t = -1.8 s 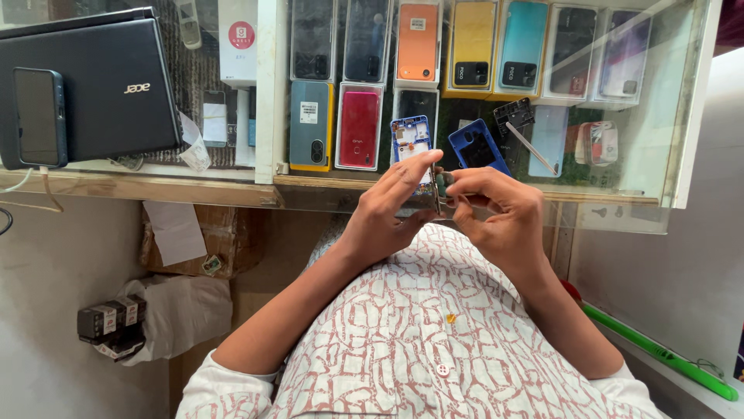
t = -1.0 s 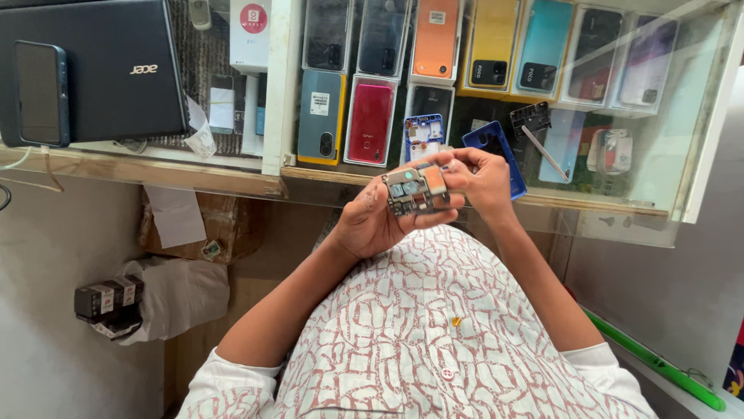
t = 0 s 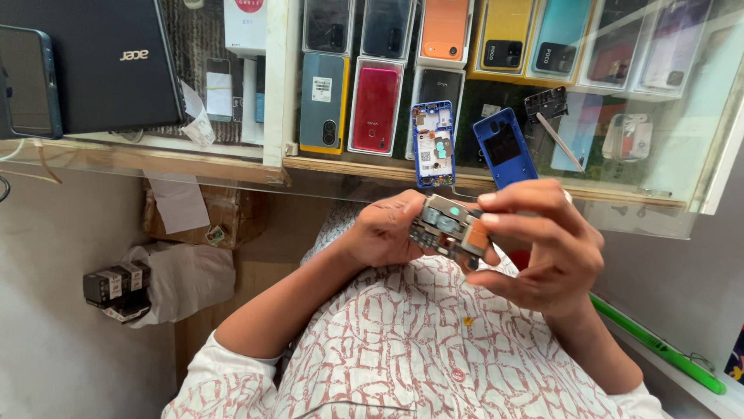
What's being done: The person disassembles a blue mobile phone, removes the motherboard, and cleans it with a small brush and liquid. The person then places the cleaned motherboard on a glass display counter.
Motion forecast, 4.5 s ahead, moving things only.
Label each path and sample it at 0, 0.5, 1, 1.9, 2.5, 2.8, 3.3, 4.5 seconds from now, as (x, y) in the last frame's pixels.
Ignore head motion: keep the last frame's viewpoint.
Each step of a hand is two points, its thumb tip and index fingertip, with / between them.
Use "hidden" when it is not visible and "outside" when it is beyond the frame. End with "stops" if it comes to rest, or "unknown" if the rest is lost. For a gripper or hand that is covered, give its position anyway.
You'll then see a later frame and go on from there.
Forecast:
phone motherboard with copper shields: (451, 230) (460, 229) (475, 198) (480, 212) (464, 212) (466, 216) (465, 217) (448, 198)
left hand: (417, 200)/(471, 214) (422, 205)/(479, 216) (425, 160)/(480, 179) (450, 179)/(498, 183) (432, 206)/(480, 157) (434, 198)/(487, 162) (433, 197)/(489, 165) (421, 174)/(472, 150)
right hand: (463, 276)/(490, 220) (481, 245)/(502, 213) (491, 206)/(512, 202) (479, 230)/(516, 215) (467, 246)/(497, 235) (466, 251)/(497, 243) (464, 251)/(494, 242) (521, 215)/(537, 211)

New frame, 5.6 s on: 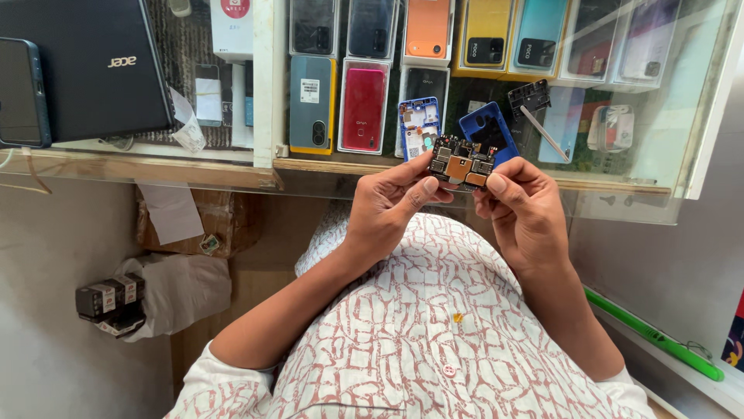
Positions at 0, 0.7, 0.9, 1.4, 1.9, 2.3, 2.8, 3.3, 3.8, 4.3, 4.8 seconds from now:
phone motherboard with copper shields: (462, 164) (450, 188) (444, 181) (449, 184) (447, 181) (447, 185) (450, 203) (452, 205) (444, 190) (453, 178) (448, 180)
left hand: (430, 185)/(435, 148) (453, 214)/(441, 136) (441, 195)/(437, 140) (415, 166)/(443, 153) (413, 154)/(448, 158) (416, 153)/(466, 173) (422, 169)/(483, 178) (421, 169)/(481, 178) (405, 167)/(456, 149) (427, 187)/(452, 138) (431, 177)/(467, 154)
right hand: (499, 179)/(498, 179) (484, 189)/(480, 194) (489, 195)/(482, 187) (469, 206)/(480, 199) (465, 202)/(477, 195) (461, 206)/(476, 200) (449, 231)/(471, 226) (451, 233)/(473, 228) (460, 221)/(471, 217) (463, 207)/(476, 198) (467, 201)/(476, 194)

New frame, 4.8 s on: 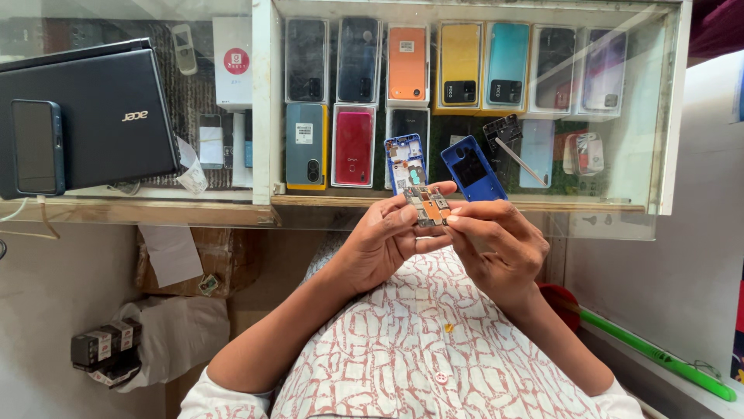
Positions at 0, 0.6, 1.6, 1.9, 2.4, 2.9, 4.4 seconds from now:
left hand: (411, 203)/(445, 183) (420, 223)/(443, 180) (422, 229)/(437, 178) (423, 228)/(437, 176) (422, 227)/(435, 174) (421, 229)/(436, 173) (404, 206)/(442, 175)

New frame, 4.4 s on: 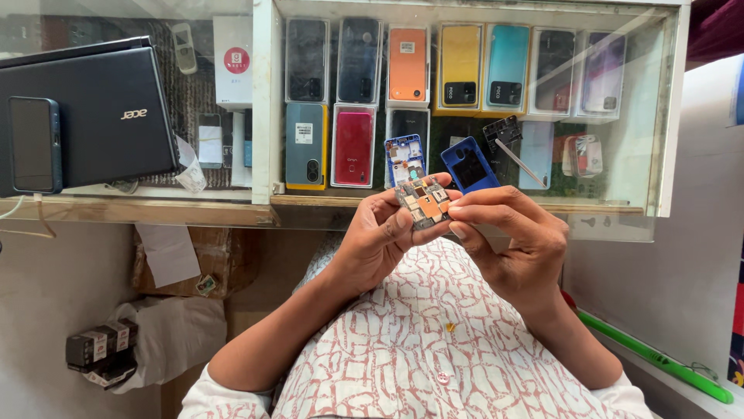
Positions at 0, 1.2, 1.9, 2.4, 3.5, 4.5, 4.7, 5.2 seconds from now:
left hand: (406, 208)/(443, 176) (405, 191)/(441, 181) (399, 182)/(452, 188) (400, 179)/(448, 190) (427, 203)/(433, 177) (425, 204)/(428, 169) stops
right hand: (452, 222)/(458, 208) (449, 218)/(455, 206) (447, 218)/(453, 206) (446, 207)/(448, 195) (445, 218)/(444, 199) (439, 212)/(436, 198) stops

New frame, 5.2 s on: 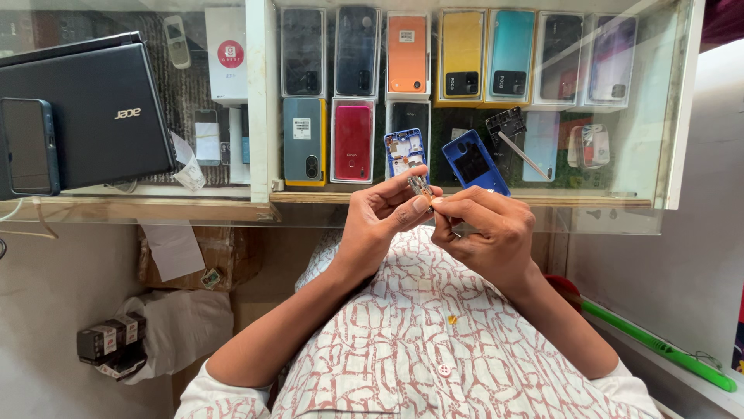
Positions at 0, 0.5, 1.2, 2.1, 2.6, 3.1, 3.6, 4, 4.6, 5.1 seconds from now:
phone motherboard with copper shields: (423, 193) (425, 196) (421, 200) (424, 211) (426, 218) (423, 220) (424, 222) stops
left hand: (420, 201)/(426, 168) (419, 202)/(428, 169) (415, 202)/(430, 179) (408, 197)/(445, 201) (407, 206)/(449, 208) (405, 209)/(447, 209) (407, 212)/(445, 210) (406, 212)/(448, 214) (405, 210)/(448, 216) (406, 206)/(441, 226)
right hand: (437, 212)/(438, 203) (438, 215)/(441, 205) (437, 214)/(435, 203) (438, 224)/(441, 214) (438, 232)/(444, 225) (435, 243)/(440, 230) stops

